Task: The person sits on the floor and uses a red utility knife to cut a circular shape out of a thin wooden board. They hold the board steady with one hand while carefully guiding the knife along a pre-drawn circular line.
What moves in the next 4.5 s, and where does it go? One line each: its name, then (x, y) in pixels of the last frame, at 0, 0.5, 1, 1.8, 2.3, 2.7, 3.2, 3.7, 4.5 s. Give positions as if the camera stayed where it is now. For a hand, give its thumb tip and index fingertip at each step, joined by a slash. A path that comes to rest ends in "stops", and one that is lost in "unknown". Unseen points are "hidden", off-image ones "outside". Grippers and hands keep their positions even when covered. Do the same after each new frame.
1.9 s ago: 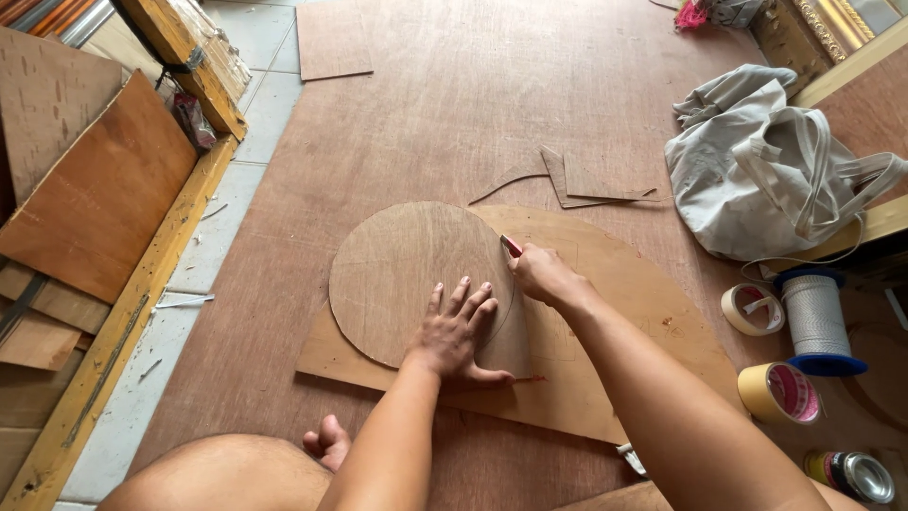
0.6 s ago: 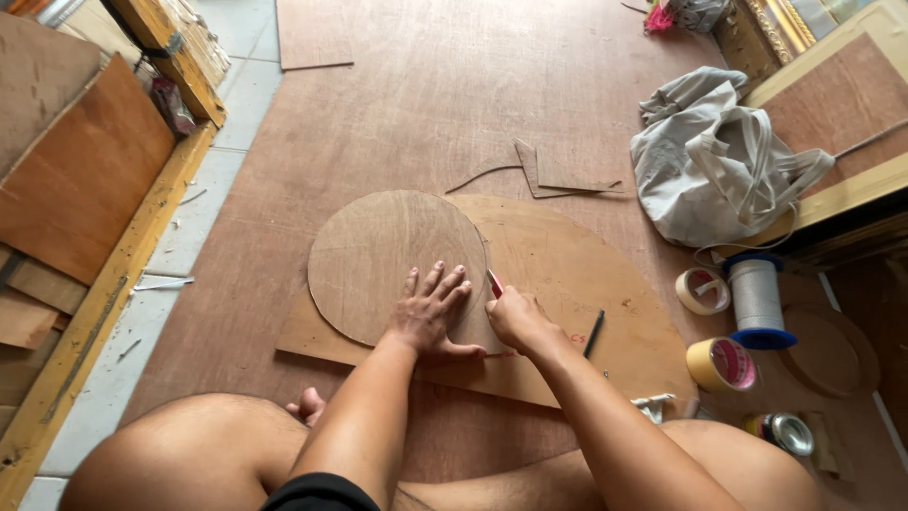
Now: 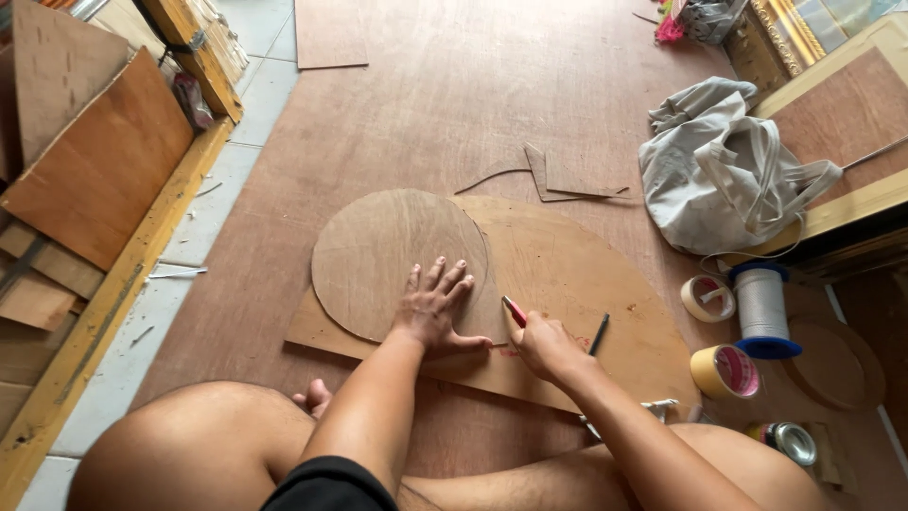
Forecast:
round thin plywood board: (403, 270) (407, 264) (403, 262) (410, 257) (440, 259) (454, 261) (458, 262) (457, 266) (440, 258)
red utility knife: (515, 314) (541, 274) (530, 273) (531, 283) (553, 272) (570, 270) (566, 280) (582, 253) (545, 279)
thin pale wood sliver: hidden hidden hidden hidden hidden hidden hidden (541, 284) (604, 274)
left hand: (484, 345)/(471, 281) (474, 356)/(485, 282) (455, 352)/(471, 304) (457, 354)/(490, 304) (524, 344)/(536, 304) (515, 340)/(535, 310) (515, 345)/(539, 315) (509, 346)/(537, 323) (492, 345)/(521, 307)
right hand: (521, 334)/(529, 336) (521, 289)/(525, 293) (505, 293)/(512, 293) (509, 290)/(514, 294) (523, 278)/(529, 284) (540, 253)/(545, 268) (544, 265)/(550, 271) (550, 273)/(565, 271) (516, 278)/(526, 288)

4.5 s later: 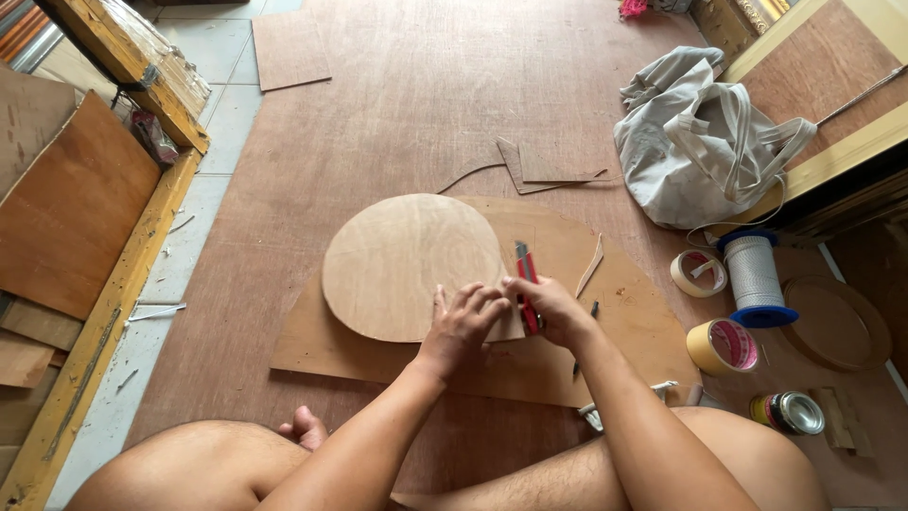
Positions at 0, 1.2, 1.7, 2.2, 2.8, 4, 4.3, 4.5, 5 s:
round thin plywood board: (417, 270) (409, 285) stops
red utility knife: (526, 278) (504, 264) (494, 254) (495, 264) (496, 263) (525, 266) (501, 267) (501, 266) (505, 250)
left hand: (482, 351)/(506, 309) (481, 345)/(479, 296) (482, 345)/(479, 296) (482, 342)/(477, 294) (492, 342)/(470, 285) (493, 332)/(470, 279) (485, 346)/(469, 284) stops
right hand: (496, 281)/(508, 290) (503, 276)/(506, 280) (504, 282)/(509, 282) (496, 282)/(511, 284) (503, 282)/(511, 282) (516, 280)/(517, 281) (499, 283)/(507, 285) (503, 282)/(513, 286) (510, 266)/(503, 259)

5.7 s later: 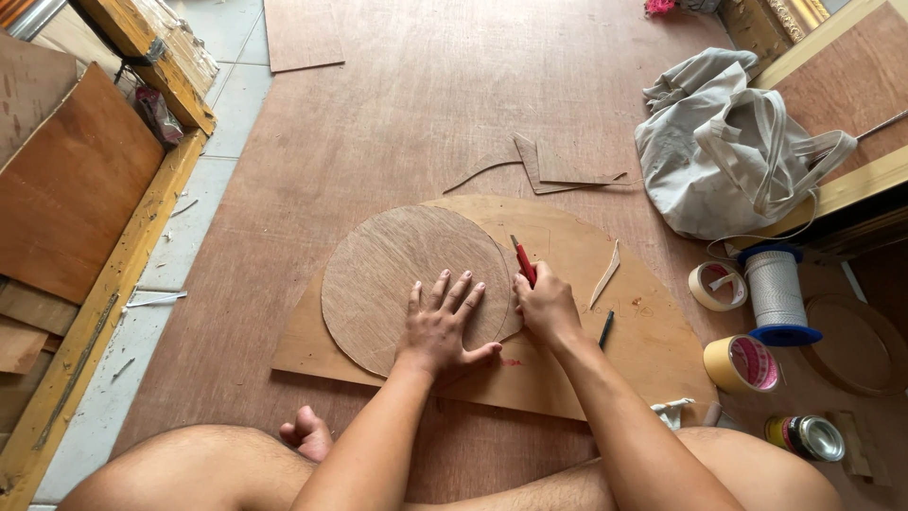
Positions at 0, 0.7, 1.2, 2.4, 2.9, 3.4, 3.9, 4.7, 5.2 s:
red utility knife: (525, 263) (512, 263) (514, 264) (533, 261) (505, 254) (504, 259) (509, 273) (511, 279) (513, 289)
right hand: (520, 279)/(521, 278) (518, 278)/(525, 275) (516, 283)/(527, 287) (525, 273)/(530, 276) (508, 270)/(519, 271) (511, 277)/(520, 278) (512, 293)/(522, 294) (515, 303)/(526, 296) (519, 308)/(529, 307)

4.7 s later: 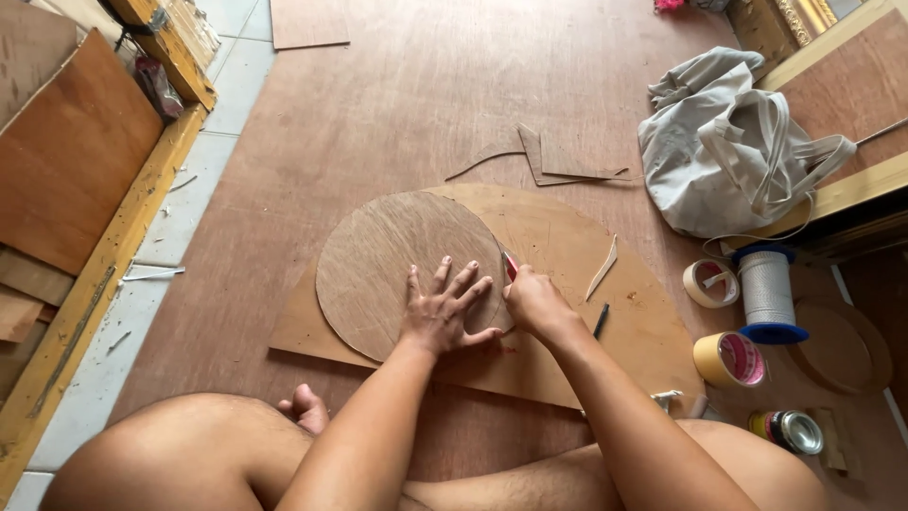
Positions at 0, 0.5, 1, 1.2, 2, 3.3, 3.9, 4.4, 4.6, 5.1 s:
left hand: (494, 334)/(489, 281) (495, 336)/(490, 281) (486, 324)/(478, 267) (486, 323)/(477, 264) (486, 323)/(477, 267) (492, 333)/(489, 282) (494, 331)/(497, 295) (498, 325)/(499, 289) (500, 322)/(488, 276) (500, 323)/(489, 277)
right hand: (514, 291)/(525, 286) (518, 297)/(528, 296) (518, 270)/(526, 271) (515, 267)/(525, 270) (519, 283)/(529, 283) (522, 293)/(532, 290) (527, 285)/(535, 284) (527, 283)/(534, 282) (520, 279)/(533, 275) (516, 296)/(529, 296)

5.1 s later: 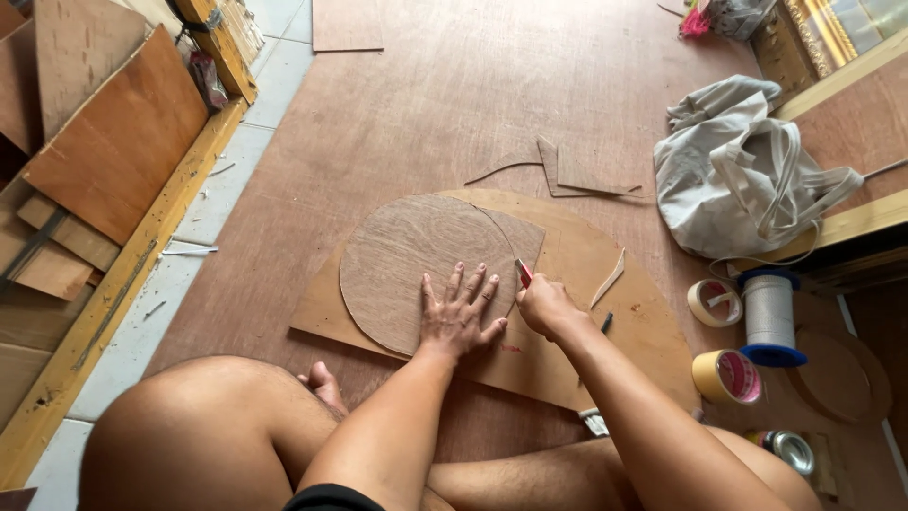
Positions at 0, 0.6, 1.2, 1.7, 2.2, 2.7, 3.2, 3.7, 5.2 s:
round thin plywood board: (433, 275) (430, 279) (431, 279) (429, 278) (427, 277) (429, 277) (429, 278) (430, 283) (406, 275)
red utility knife: (525, 274) (520, 275) (523, 274) (522, 284) (521, 272) (521, 282) (522, 291) (528, 288) (546, 278)
left hand: (504, 322)/(496, 278) (503, 317)/(493, 275) (498, 329)/(497, 286) (498, 328)/(496, 287) (504, 314)/(498, 278) (504, 314)/(498, 277) (505, 313)/(499, 278) (509, 325)/(502, 284) (468, 300)/(444, 247)
right hand: (521, 297)/(533, 298) (520, 295)/(534, 294) (533, 299)/(539, 294) (517, 306)/(531, 304) (525, 297)/(536, 292) (517, 312)/(536, 307) (508, 317)/(534, 312) (530, 310)/(544, 307) (540, 299)/(541, 298)

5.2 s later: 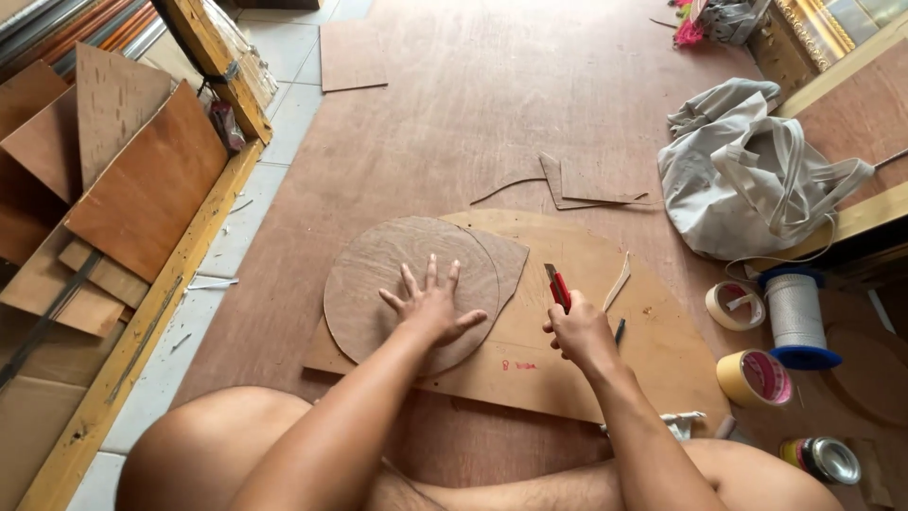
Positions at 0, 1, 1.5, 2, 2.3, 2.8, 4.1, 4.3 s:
round thin plywood board: (420, 295) (449, 281) (447, 282) (446, 282) (446, 282) (446, 284) (444, 298) (443, 298)
red utility knife: (559, 290) (553, 283) (535, 270) (537, 270) (536, 277) (536, 281) stops
left hand: (482, 316)/(455, 266) (495, 356)/(500, 293) (497, 359)/(502, 294) (499, 359)/(503, 294) (499, 359)/(503, 295) (503, 357)/(505, 294) (524, 356)/(505, 295) (523, 355)/(505, 295)
right hand: (554, 311)/(556, 311) (545, 297)/(547, 300) (534, 288)/(543, 292) (532, 288)/(545, 289) (532, 295)/(547, 300) (529, 298)/(544, 304) (536, 307)/(545, 310) (538, 311)/(545, 311)

